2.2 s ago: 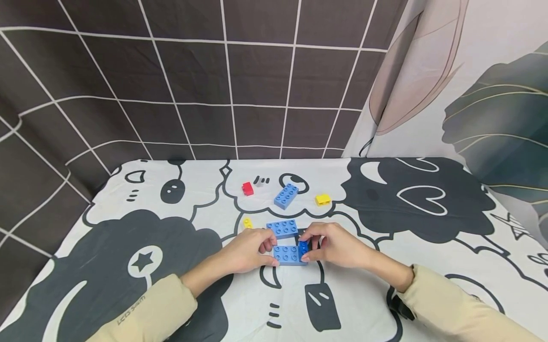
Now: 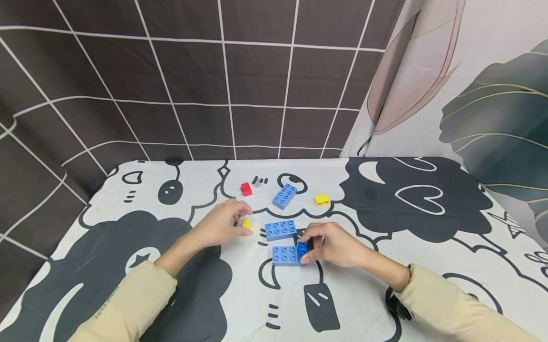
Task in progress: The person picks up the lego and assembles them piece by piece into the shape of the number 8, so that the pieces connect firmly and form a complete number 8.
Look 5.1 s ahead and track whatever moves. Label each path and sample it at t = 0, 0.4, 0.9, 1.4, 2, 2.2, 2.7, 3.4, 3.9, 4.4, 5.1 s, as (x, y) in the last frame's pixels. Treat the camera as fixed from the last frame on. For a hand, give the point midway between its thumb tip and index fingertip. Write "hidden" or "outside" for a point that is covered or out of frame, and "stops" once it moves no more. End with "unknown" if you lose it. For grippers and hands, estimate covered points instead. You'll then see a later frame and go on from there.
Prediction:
small yellow brick: (247, 225) (246, 226) (246, 226) (246, 226) (257, 228) (262, 234) (271, 245) (275, 250) stops
left hand: (253, 226) (249, 225) (249, 229) (248, 227) (258, 232) (264, 237) (274, 248) (279, 252) stops

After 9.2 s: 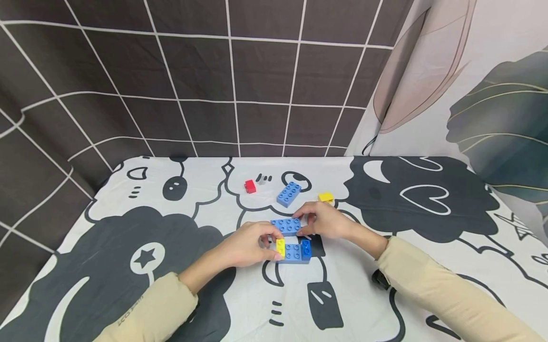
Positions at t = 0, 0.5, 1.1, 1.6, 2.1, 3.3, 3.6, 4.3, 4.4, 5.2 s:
light blue 2x4 brick: (286, 226) (292, 224) (302, 220) (303, 228) (298, 238) (295, 244) stops
right hand: (300, 228) (306, 226) (318, 221) (320, 230) (313, 240) (310, 247) stops

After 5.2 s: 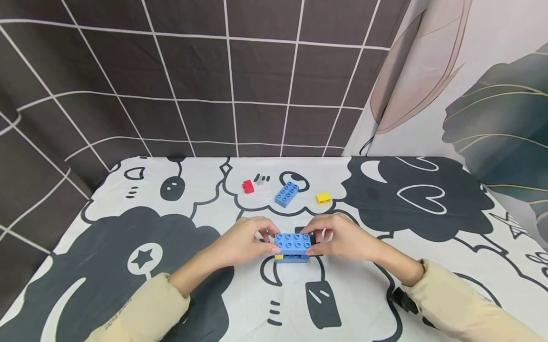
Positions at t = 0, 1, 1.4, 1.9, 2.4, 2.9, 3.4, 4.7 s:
right hand: (308, 246) (308, 245) (309, 243) (327, 213) (333, 197) (331, 196) (332, 201) (326, 209)

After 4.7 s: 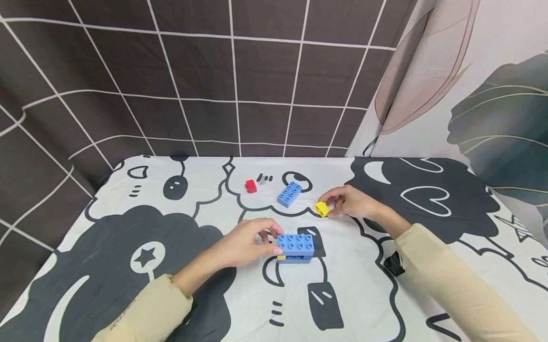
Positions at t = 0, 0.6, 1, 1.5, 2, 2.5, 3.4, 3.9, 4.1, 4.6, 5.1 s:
small yellow brick: (322, 208) (322, 210) (324, 213) (322, 219) (316, 229) (312, 237) stops
right hand: (329, 210) (330, 212) (331, 215) (328, 221) (319, 230) (315, 240) (312, 242) stops

